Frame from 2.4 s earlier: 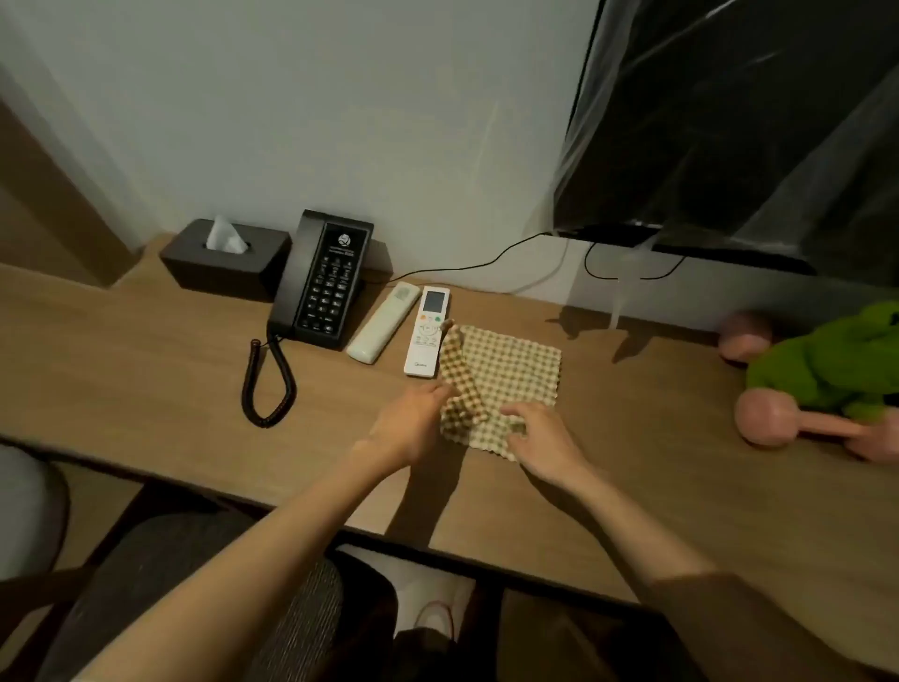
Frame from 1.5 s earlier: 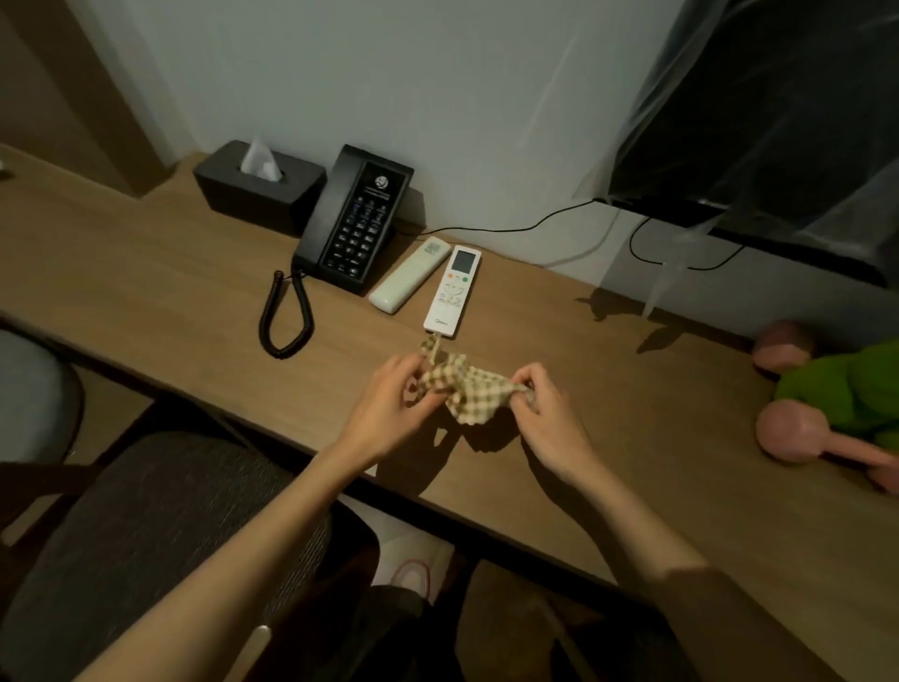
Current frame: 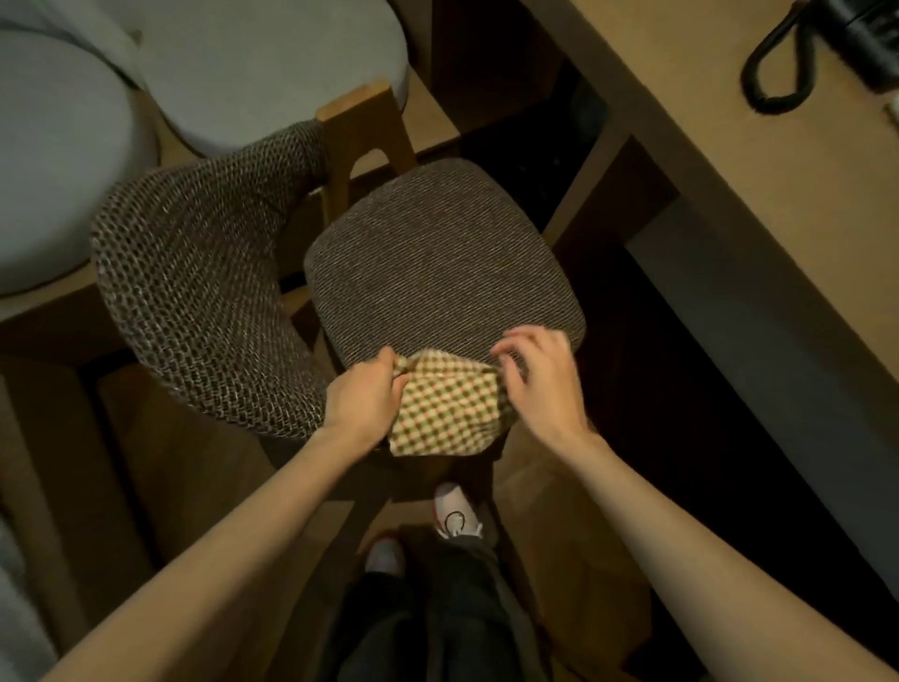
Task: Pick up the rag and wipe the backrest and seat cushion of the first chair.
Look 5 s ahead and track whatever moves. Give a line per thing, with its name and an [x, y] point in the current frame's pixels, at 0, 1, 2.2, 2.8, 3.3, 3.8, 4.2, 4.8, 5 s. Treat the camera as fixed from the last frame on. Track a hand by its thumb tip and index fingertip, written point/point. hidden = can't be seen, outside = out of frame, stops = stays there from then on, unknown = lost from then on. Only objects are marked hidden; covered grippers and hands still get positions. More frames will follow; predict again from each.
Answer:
yellow checkered rag: [449, 404] [436, 416] [481, 405] [383, 426] [251, 379] [146, 276] [144, 205] [165, 177] [161, 163]
left hand: [406, 366]/[392, 369] [346, 435]/[339, 394] [340, 447]/[342, 401] [226, 405]/[191, 338] [123, 314]/[122, 248] [27, 192]/[50, 163] [94, 149]/[120, 144] [63, 150]/[100, 156] [46, 137]/[80, 136]
right hand: [506, 357]/[496, 347] [445, 430]/[416, 397] [505, 413]/[497, 390] [357, 420]/[350, 408] [250, 358]/[255, 349] [91, 239]/[142, 227] [113, 190]/[167, 196] [106, 171]/[176, 159] [114, 171]/[163, 158]

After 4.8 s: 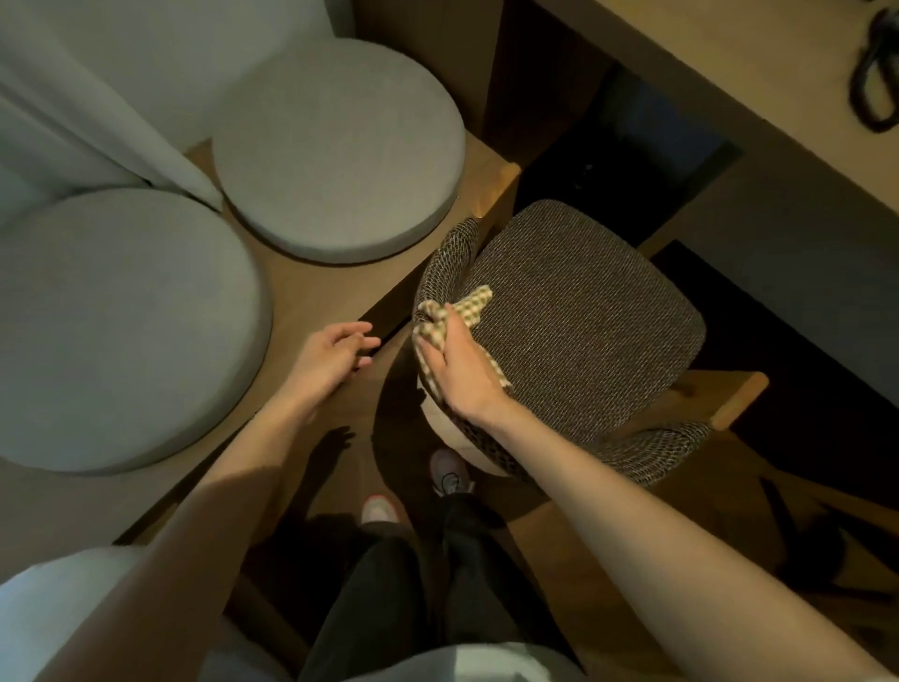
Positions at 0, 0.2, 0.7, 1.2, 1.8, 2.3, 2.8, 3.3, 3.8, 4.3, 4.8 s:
yellow checkered rag: [455, 326] [445, 315] [441, 286] [466, 248] [463, 271] [464, 288] [473, 318] [583, 431] [596, 443] [596, 443] [640, 441]
left hand: [361, 329]/[371, 320] [351, 323]/[358, 309] [375, 280]/[374, 268] [418, 251]/[417, 248] [438, 266]/[437, 244] [439, 270]/[434, 252] [451, 287]/[452, 253] [521, 361]/[514, 325] [537, 409]/[515, 400] [563, 416]/[541, 394] [624, 467]/[586, 452]
right hand: [417, 338]/[442, 305] [418, 335]/[432, 308] [415, 290]/[430, 272] [448, 234]/[473, 243] [460, 266]/[468, 270] [444, 284]/[459, 280] [456, 337]/[455, 331] [596, 458]/[584, 447] [632, 470]/[592, 449] [631, 481]/[582, 447] [685, 469]/[626, 452]

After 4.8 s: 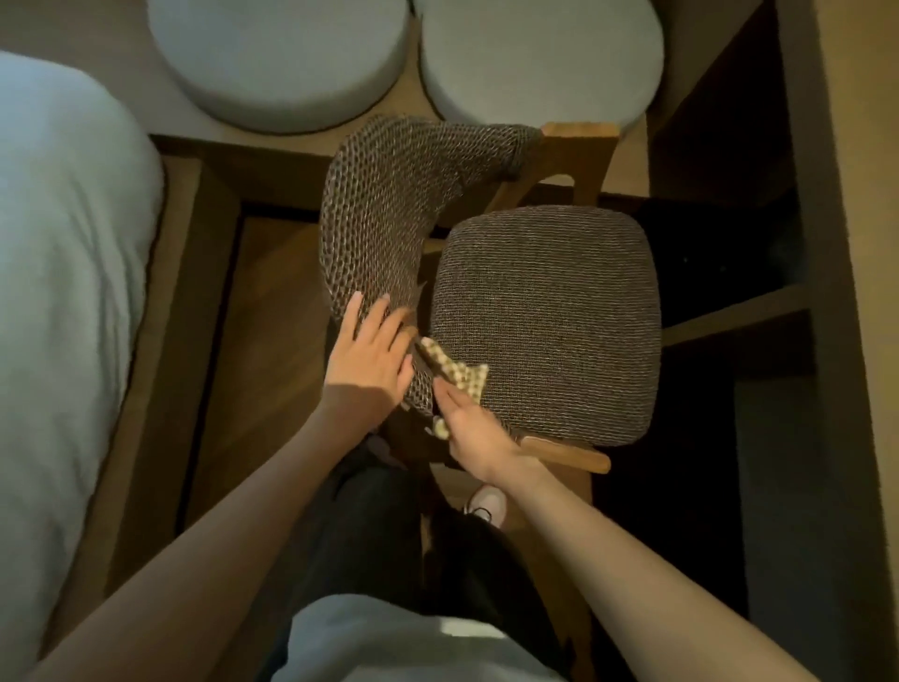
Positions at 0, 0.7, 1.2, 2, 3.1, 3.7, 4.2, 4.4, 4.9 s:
yellow checkered rag: [455, 380] [470, 257] [405, 227] [421, 242] [439, 224] [421, 266] [440, 336] [422, 298] [460, 370]
left hand: [410, 354]/[404, 325] [382, 283]/[352, 226] [358, 238]/[314, 208] [358, 240]/[308, 224] [361, 242]/[311, 228] [366, 247]/[313, 224] [366, 259]/[315, 235] [366, 252]/[313, 228] [369, 265]/[315, 245]
right hand: [460, 434]/[437, 375] [467, 295]/[452, 243] [395, 274]/[397, 211] [403, 270]/[416, 227] [413, 241]/[434, 213] [407, 292]/[408, 256] [428, 360]/[416, 335] [407, 330]/[391, 299] [460, 387]/[438, 383]

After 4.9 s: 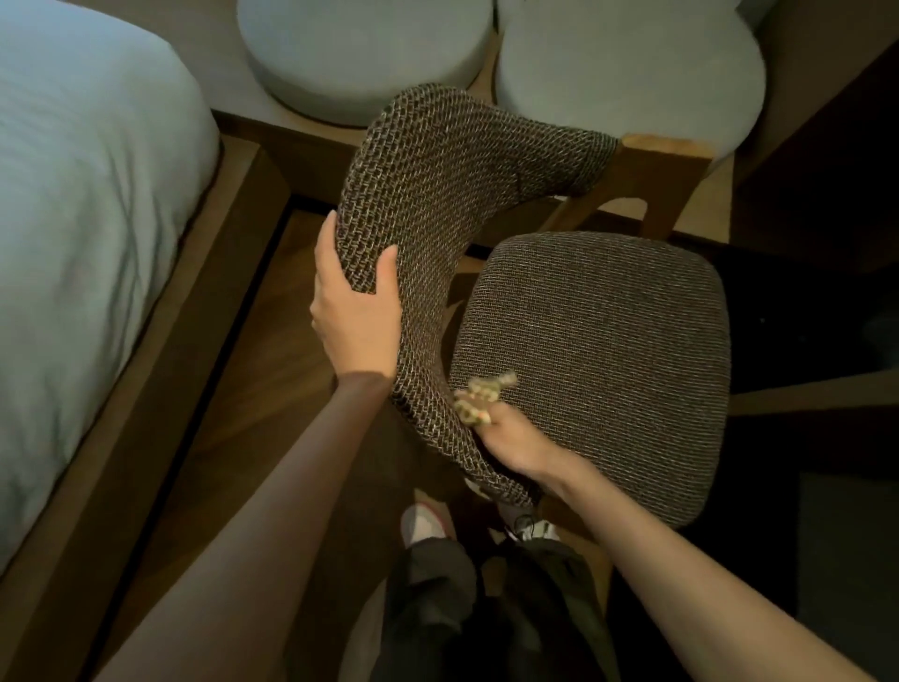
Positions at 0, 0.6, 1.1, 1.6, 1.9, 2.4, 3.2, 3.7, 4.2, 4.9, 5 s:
yellow checkered rag: [482, 397] [585, 434] [578, 361] [587, 344] [564, 346] [556, 274] [580, 240] [640, 260] [610, 274] [713, 290] [637, 309]
left hand: [391, 244]/[332, 211] [470, 370]/[471, 307] [485, 378]/[486, 373] [526, 385]/[519, 338] [528, 381]/[499, 324] [512, 375]/[480, 316] [506, 366]/[492, 318] [544, 352]/[533, 315] [579, 340]/[585, 305] [602, 373]/[601, 328] [594, 390]/[597, 343]
right hand: [478, 417]/[453, 408] [603, 423]/[588, 388] [530, 369]/[555, 325] [598, 344]/[582, 307] [555, 364]/[553, 331] [548, 298]/[541, 266] [583, 266]/[582, 228] [626, 296]/[632, 265] [609, 308]/[603, 282] [696, 319]/[707, 292] [638, 344]/[636, 320]

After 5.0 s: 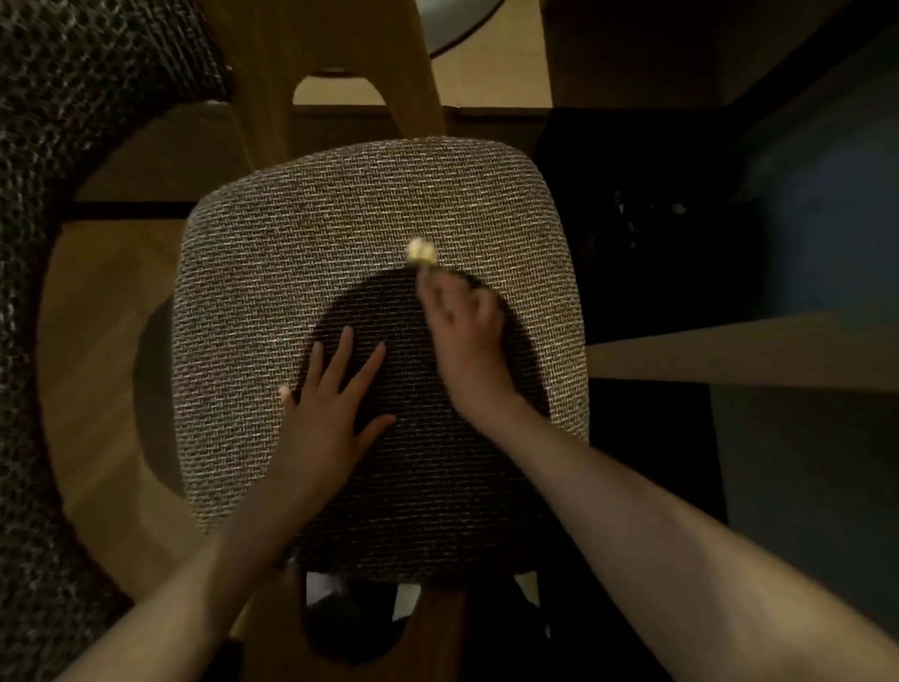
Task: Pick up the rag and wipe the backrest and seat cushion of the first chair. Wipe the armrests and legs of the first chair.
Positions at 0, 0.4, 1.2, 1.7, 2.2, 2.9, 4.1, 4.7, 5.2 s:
yellow checkered rag: [426, 262] [468, 338] [551, 491] hidden hidden outside hidden hidden outside
wooden armchair with woven upholstery: [330, 352] [330, 352] [330, 352] [330, 352] [330, 352] [335, 320] [10, 361] outside outside
left hand: [393, 412]/[378, 338] [393, 472]/[379, 375] [377, 502]/[385, 441] unknown
right hand: [443, 315]/[430, 279] [450, 384]/[440, 341] [526, 540]/[565, 456] unknown

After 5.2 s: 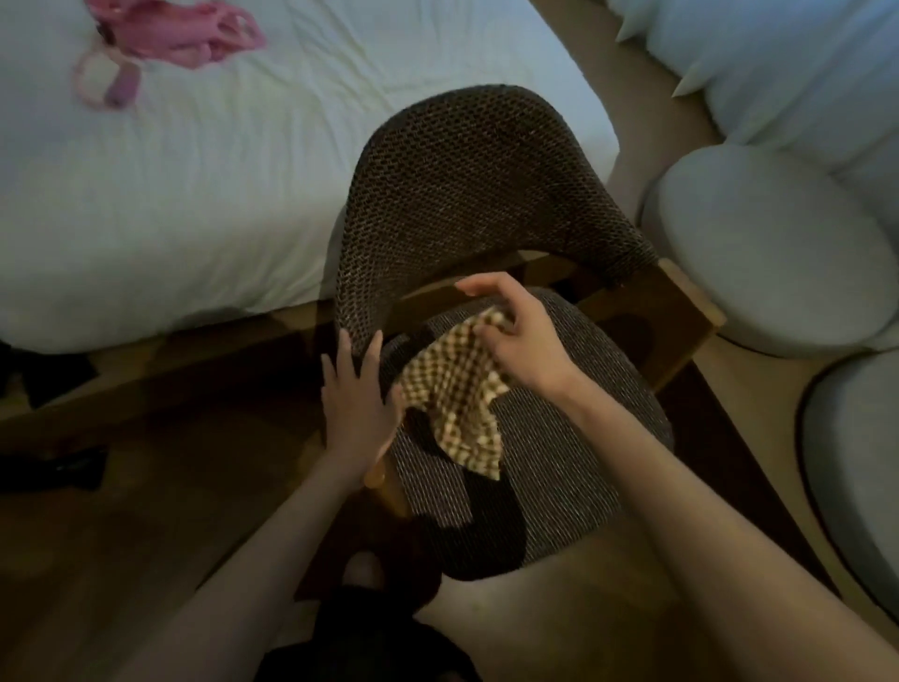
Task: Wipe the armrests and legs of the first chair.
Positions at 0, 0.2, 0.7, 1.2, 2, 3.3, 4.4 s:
yellow checkered rag: [457, 387] [468, 435] [487, 420] [460, 410] [453, 416] [472, 353] [534, 471]
left hand: [401, 383]/[377, 332] [396, 380]/[385, 330] [393, 356]/[367, 311] [397, 410]/[393, 380] [394, 506]/[354, 434] [367, 506]/[356, 434] [485, 496]/[484, 463]
right hand: [479, 331]/[459, 287] [507, 381]/[485, 366] [443, 405]/[445, 394] [409, 413]/[409, 408] [409, 426]/[402, 417] [440, 347]/[437, 337] [523, 474]/[520, 456]

